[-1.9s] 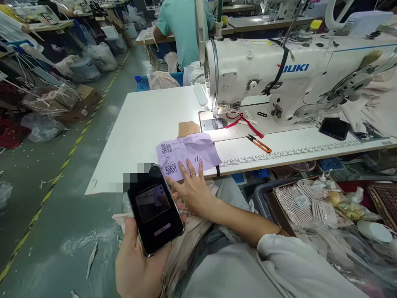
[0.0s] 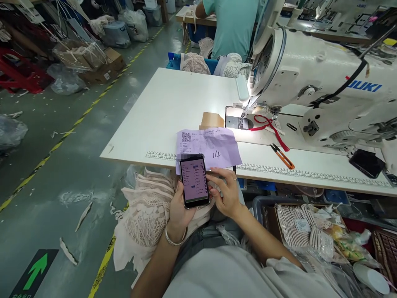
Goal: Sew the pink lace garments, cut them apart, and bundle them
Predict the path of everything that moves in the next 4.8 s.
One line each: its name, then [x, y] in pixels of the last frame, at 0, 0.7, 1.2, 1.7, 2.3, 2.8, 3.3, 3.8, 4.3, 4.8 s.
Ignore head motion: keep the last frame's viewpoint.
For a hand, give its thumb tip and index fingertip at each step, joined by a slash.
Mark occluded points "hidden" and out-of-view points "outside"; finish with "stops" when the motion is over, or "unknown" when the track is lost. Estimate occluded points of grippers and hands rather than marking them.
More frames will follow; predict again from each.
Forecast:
right hand: [214, 189]/[206, 176] [216, 196]/[204, 177] [210, 214]/[199, 199] [213, 217]/[198, 198] [208, 211]/[196, 184] [203, 208]/[194, 178] [205, 199]/[200, 172] [210, 192]/[203, 170] [209, 193]/[204, 168] [201, 188]/[202, 162]

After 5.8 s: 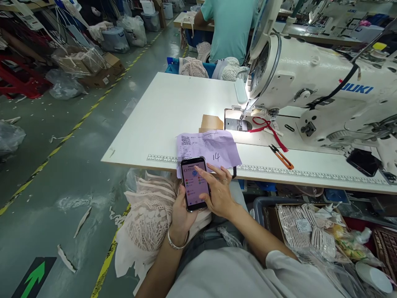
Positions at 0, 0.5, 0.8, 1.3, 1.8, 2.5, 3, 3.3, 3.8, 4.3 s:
right hand: [199, 194]/[196, 171] [206, 192]/[205, 166] [209, 192]/[209, 164] [209, 191]/[209, 164] [209, 191]/[208, 165] [209, 189]/[208, 164] [208, 197]/[207, 170] [206, 199]/[211, 177] [204, 201]/[198, 183] [206, 203]/[197, 184]

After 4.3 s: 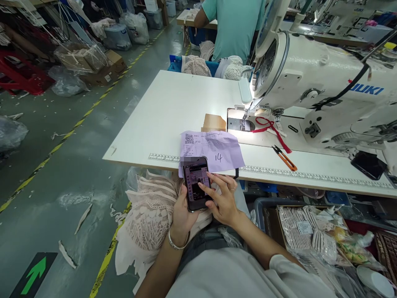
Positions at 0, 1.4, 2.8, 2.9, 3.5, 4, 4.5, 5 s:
right hand: [208, 204]/[199, 184] [213, 205]/[201, 186] [215, 210]/[200, 192] [213, 212]/[199, 198] [214, 202]/[206, 179] [214, 210]/[200, 193] [217, 209]/[203, 195] [218, 210]/[204, 194]

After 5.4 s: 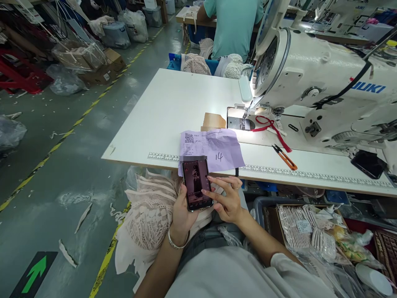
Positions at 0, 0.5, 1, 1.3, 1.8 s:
right hand: [216, 208]/[201, 191] [216, 208]/[202, 190] [217, 206]/[205, 187] [224, 193]/[218, 199] [225, 194]/[218, 198]

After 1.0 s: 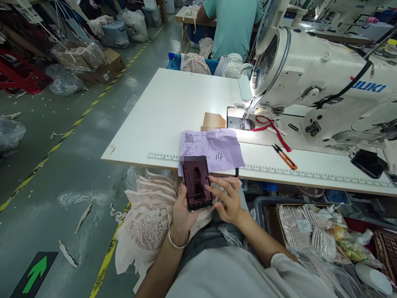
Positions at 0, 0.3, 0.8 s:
right hand: [217, 206]/[205, 187] [224, 193]/[218, 199] [225, 194]/[218, 198]

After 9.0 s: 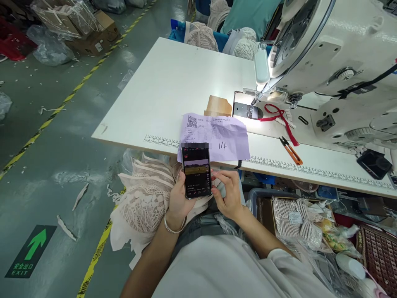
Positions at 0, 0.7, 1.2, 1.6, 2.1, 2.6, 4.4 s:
black smartphone: [197, 171] [196, 170] [199, 172] [203, 170] [293, 146] [309, 138] hidden
purple paper ticket with QR codes: [214, 138] [214, 138] [210, 137] [191, 142] [196, 144] [195, 146] [126, 155]
left hand: [185, 167]/[203, 166] [184, 168]/[200, 166] [189, 169]/[202, 167] [184, 162]/[201, 163] [182, 160]/[190, 159] [187, 163]/[192, 162] [125, 141]/[130, 142]
right hand: [215, 187]/[213, 171] [209, 192]/[213, 166] [189, 198]/[216, 166] [204, 194]/[228, 164] [279, 163]/[313, 151] [299, 148]/[324, 142] [202, 174]/[198, 166]

